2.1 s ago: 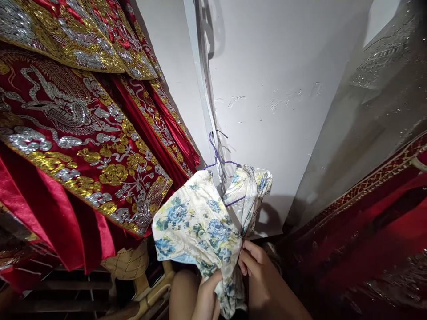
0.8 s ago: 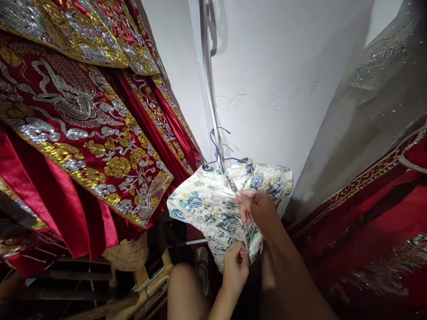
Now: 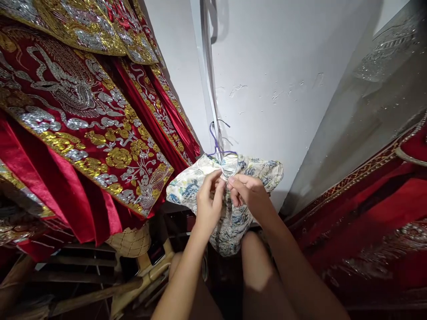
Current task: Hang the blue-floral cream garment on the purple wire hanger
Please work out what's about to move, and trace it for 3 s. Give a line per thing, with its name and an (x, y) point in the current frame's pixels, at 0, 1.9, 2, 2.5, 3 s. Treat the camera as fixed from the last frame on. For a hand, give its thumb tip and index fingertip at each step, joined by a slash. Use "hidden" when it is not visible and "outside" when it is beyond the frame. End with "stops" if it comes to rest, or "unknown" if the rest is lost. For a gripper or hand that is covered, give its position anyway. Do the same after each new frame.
blue-floral cream garment: (225, 203) (233, 239) (229, 244) (232, 224) (222, 220)
left hand: (223, 186)/(220, 174) (237, 219)/(240, 225) (225, 216)/(224, 210) (210, 231)/(204, 244) (181, 224)/(186, 217)

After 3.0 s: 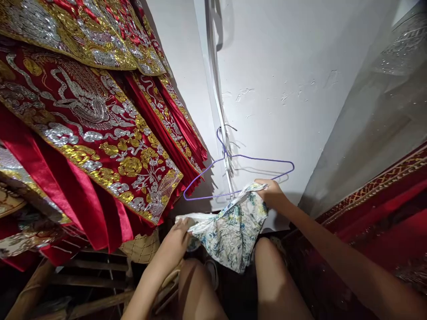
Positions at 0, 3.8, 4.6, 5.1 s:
blue-floral cream garment: (232, 228) (223, 205) (225, 210) (227, 214)
purple wire hanger: (230, 176) hidden (232, 167) (230, 165)
right hand: (255, 190)/(264, 192) (262, 188)/(256, 167) (242, 236)/(243, 244) unknown

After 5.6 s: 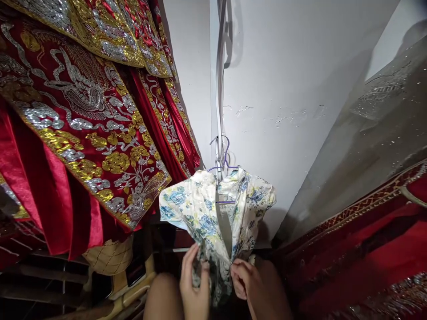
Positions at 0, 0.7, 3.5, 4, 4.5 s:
blue-floral cream garment: (213, 218) (223, 218) (232, 267) (219, 251) (213, 241)
left hand: (204, 262)/(198, 249) (225, 278)/(228, 282) (198, 261)/(197, 274) (178, 242)/(171, 251) (190, 195)/(192, 191)
right hand: (230, 262)/(234, 281) (230, 202)/(225, 212) (259, 207)/(251, 203) (235, 191)/(237, 201) (242, 218)/(244, 222)

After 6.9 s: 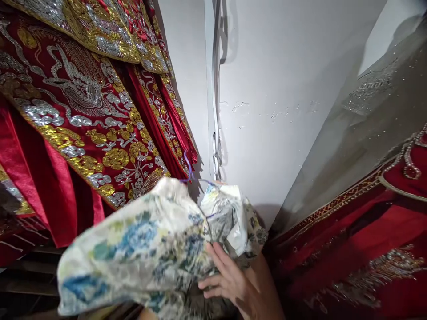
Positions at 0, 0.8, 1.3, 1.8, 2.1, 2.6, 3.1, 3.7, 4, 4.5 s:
blue-floral cream garment: (177, 249) (205, 228) (207, 219) (205, 218) (214, 212) (224, 211) (220, 219) (224, 214) (211, 205) (218, 211)
right hand: (226, 300)/(207, 241) (231, 248)/(227, 256) (224, 241)/(223, 252) (227, 247)/(231, 259) (222, 257)/(226, 269) (214, 258)/(210, 275) (222, 188)/(219, 198) (227, 191)/(226, 202) (225, 197)/(219, 207) (220, 189)/(223, 199)

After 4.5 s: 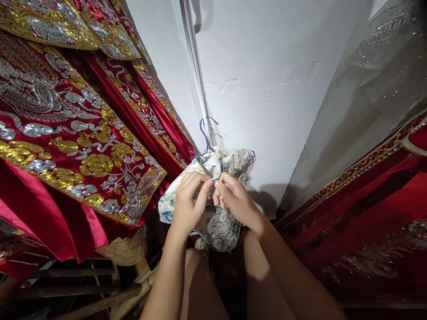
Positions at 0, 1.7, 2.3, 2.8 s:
blue-floral cream garment: (215, 204) (239, 257) (224, 237) (222, 217)
left hand: (210, 182)/(211, 188) (226, 228)/(219, 205) (205, 252)/(196, 261) (171, 203)/(169, 212)
right hand: (215, 182)/(219, 191) (232, 234)/(230, 242) (232, 182)/(228, 185) (250, 191)/(258, 195)

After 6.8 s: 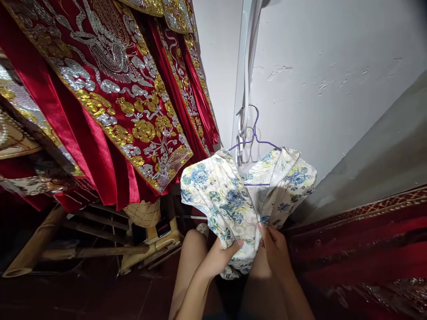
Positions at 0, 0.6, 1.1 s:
blue-floral cream garment: (240, 206) (244, 189) (243, 188)
left hand: (244, 240)/(242, 224) (240, 230)/(239, 218) (244, 229)/(248, 235)

